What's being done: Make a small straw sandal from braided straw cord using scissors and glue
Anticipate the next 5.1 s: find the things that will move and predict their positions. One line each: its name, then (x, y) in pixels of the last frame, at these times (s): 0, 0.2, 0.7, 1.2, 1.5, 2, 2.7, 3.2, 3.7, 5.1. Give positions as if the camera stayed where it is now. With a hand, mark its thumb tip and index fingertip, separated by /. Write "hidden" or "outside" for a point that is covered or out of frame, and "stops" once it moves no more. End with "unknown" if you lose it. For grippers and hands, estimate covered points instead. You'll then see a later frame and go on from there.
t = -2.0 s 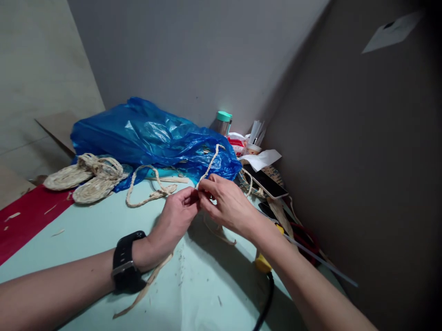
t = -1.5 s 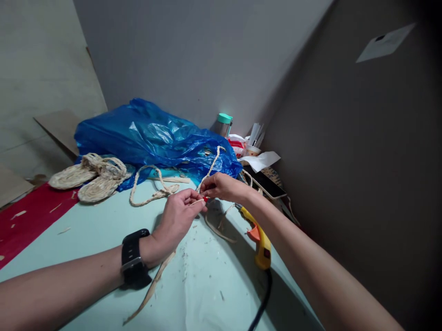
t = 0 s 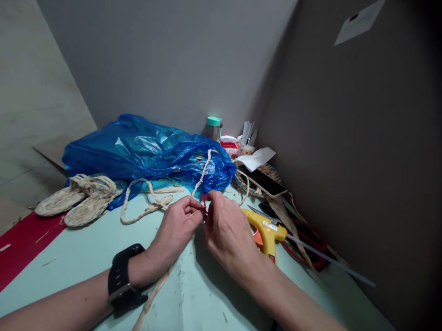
bunch of long straw strips: (162, 280) (162, 285) (183, 259) (184, 260) (196, 269) (200, 264) (203, 264) (200, 268) (201, 268) (207, 266)
short red cord: (204, 202) (205, 209) (203, 207) (205, 211) (203, 212) (202, 210) (199, 212) (199, 214) (200, 214) (207, 207)
left hand: (206, 212)/(205, 211) (207, 216)/(203, 217) (204, 217)/(201, 218) (208, 216)/(204, 218) (206, 229)/(204, 224) (204, 236)/(203, 220) (205, 241)/(203, 236) (202, 246)/(200, 246) (204, 244)/(199, 252) (200, 234)/(194, 234)
right hand: (213, 219)/(205, 209) (210, 224)/(206, 211) (208, 224)/(210, 220) (214, 215)/(215, 214) (218, 208)/(224, 204) (197, 246)/(202, 216) (198, 244)/(209, 250) (199, 245)/(211, 254) (202, 246)/(208, 254) (205, 237)/(210, 242)

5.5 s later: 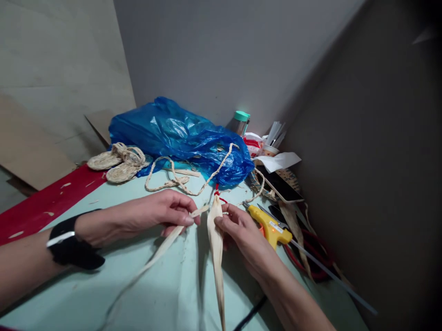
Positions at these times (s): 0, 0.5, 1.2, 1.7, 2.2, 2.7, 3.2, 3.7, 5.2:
bunch of long straw strips: (217, 248) (209, 248) (208, 244) (206, 245) (204, 249) (202, 251) (205, 245) (212, 218) (203, 224)
short red cord: (217, 193) (213, 196) (214, 197) (214, 197) (210, 198) (210, 198) (212, 198) (211, 190) (208, 194)
left hand: (196, 226)/(198, 229) (206, 213)/(205, 216) (214, 217)/(207, 220) (213, 221)/(206, 221) (208, 224)/(204, 223) (207, 224)/(205, 224) (210, 222)/(206, 222) (198, 205)/(194, 203) (210, 204)/(197, 206)
right hand: (213, 217)/(214, 218) (208, 223)/(211, 228) (209, 222)/(213, 232) (210, 223)/(214, 232) (209, 226)/(211, 234) (209, 227)/(209, 230) (211, 222)/(211, 226) (218, 217)/(227, 226) (192, 243)/(191, 257)

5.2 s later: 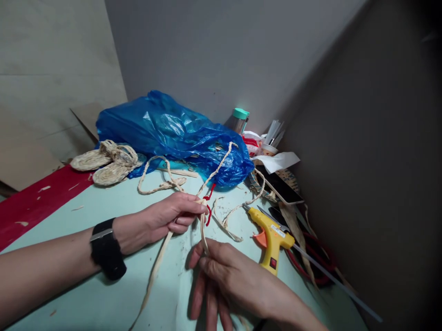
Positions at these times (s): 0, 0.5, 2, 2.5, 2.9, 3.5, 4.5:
bunch of long straw strips: (203, 232) (205, 244) (206, 266) (208, 221) (207, 218) (206, 218) (205, 221)
short red cord: (208, 199) (210, 200) (213, 203) (211, 206) stops
left hand: (210, 209)/(195, 212) (211, 219)/(203, 219) (216, 227)/(214, 225) (210, 226)/(207, 225) stops
right hand: (191, 255)/(190, 269) (206, 221)/(209, 239) (208, 233)/(204, 224) (222, 216)/(225, 226) (232, 208)/(234, 210) (251, 211)/(242, 208) (299, 283)/(284, 299)

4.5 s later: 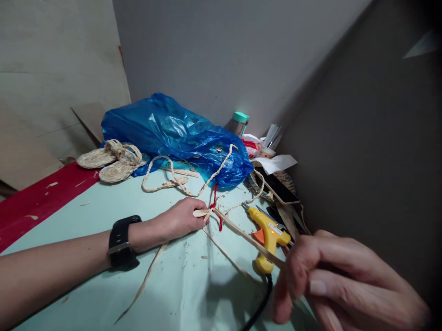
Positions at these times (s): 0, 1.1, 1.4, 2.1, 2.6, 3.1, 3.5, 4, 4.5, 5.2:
bunch of long straw strips: (209, 217) (183, 235) (176, 238) (181, 240) (211, 246) (209, 253) (207, 232) (220, 248) (215, 254) (202, 248)
short red cord: (213, 206) (215, 200) (211, 200) (213, 200) (214, 200) (213, 199) (215, 198) (215, 201) (218, 202) (224, 203)
left hand: (210, 224)/(206, 224) (214, 223)/(210, 221) (210, 221)/(205, 221) (212, 216)/(207, 225) (206, 213)/(200, 225) (209, 241)/(203, 255) (222, 213)/(214, 218) (215, 212)/(206, 222) (213, 214)/(207, 220) (215, 213)/(208, 217)
right hand: (294, 265)/(281, 280) (209, 220)/(206, 220) (211, 212)/(207, 220) (210, 206)/(210, 219) (212, 211)/(212, 220) (212, 213)/(208, 220) (212, 212)/(208, 217) (216, 215)/(214, 224) (213, 220)/(212, 230) (201, 226)/(207, 223)

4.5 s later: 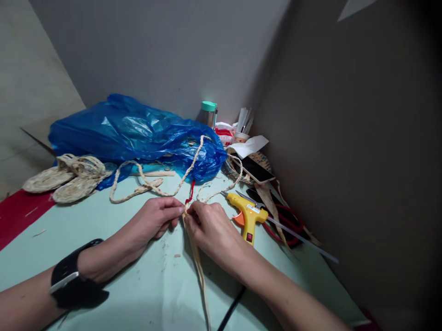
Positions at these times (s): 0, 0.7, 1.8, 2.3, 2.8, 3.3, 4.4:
bunch of long straw strips: (195, 248) (176, 246) (183, 194) (183, 191) (179, 192) (175, 193) (173, 195)
wide pale straw husk: (270, 204) (270, 204) (270, 204) (268, 195) (286, 192) (370, 138) (217, 194)
left hand: (188, 209)/(184, 217) (185, 209)/(180, 214) (209, 177)/(205, 179) (217, 167)/(212, 170) unknown
right hand: (189, 215)/(190, 225) (172, 225)/(180, 220) (205, 185)/(203, 183) (273, 199)/(271, 201) (291, 190)/(288, 183) (331, 151)/(334, 147) (231, 184)/(219, 186)

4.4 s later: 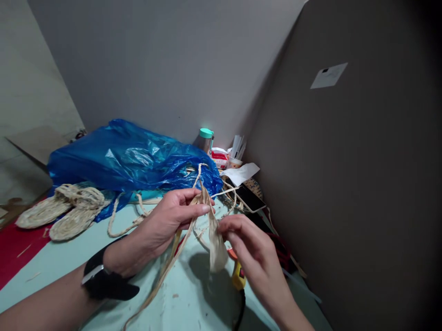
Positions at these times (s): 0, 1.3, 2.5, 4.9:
bunch of long straw strips: (178, 246) (192, 253) (192, 254) (140, 293)
wide pale straw husk: (215, 241) (215, 249) (214, 251) hidden
left hand: (215, 206)/(212, 206) (217, 222)/(212, 215) (220, 220)/(210, 220) (179, 227)/(169, 229)
right hand: (228, 234)/(218, 235) (211, 226)/(216, 223) (212, 224)/(222, 219) unknown

